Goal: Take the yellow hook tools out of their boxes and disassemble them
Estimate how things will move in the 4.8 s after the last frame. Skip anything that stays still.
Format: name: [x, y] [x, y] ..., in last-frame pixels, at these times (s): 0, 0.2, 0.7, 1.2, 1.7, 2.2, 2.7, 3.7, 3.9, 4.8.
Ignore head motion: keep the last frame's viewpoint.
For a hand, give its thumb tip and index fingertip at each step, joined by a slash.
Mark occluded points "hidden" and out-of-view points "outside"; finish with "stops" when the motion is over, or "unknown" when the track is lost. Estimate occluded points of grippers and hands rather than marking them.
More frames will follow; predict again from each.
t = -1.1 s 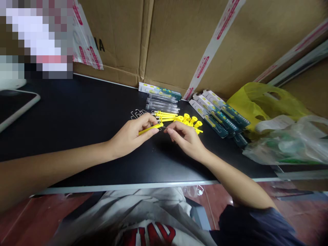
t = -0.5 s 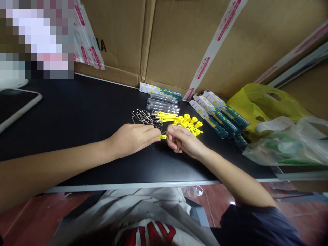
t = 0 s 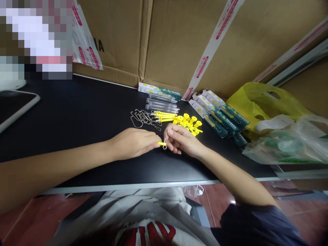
left hand: [159, 145]/[156, 145] [158, 143]/[158, 140] [155, 141]/[167, 129] [155, 140]/[163, 129] [154, 140]/[163, 128] [155, 139]/[161, 128] [152, 138]/[151, 137] [156, 139]/[160, 130] [156, 138]/[163, 126] [157, 140]/[162, 129]
right hand: [167, 129]/[167, 139] [165, 133]/[166, 141] [159, 148]/[166, 144] [156, 143]/[157, 152] [157, 144]/[158, 153] [157, 143]/[159, 153] [157, 143]/[160, 151] [160, 141]/[163, 157] [159, 141]/[161, 156] [158, 143]/[163, 151]

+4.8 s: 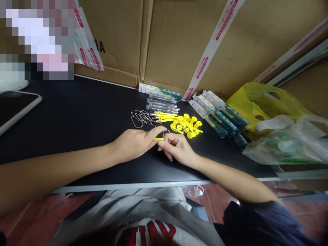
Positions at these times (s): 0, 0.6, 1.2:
left hand: [157, 140]/[162, 129] [157, 139]/[158, 136] [157, 139]/[151, 139]

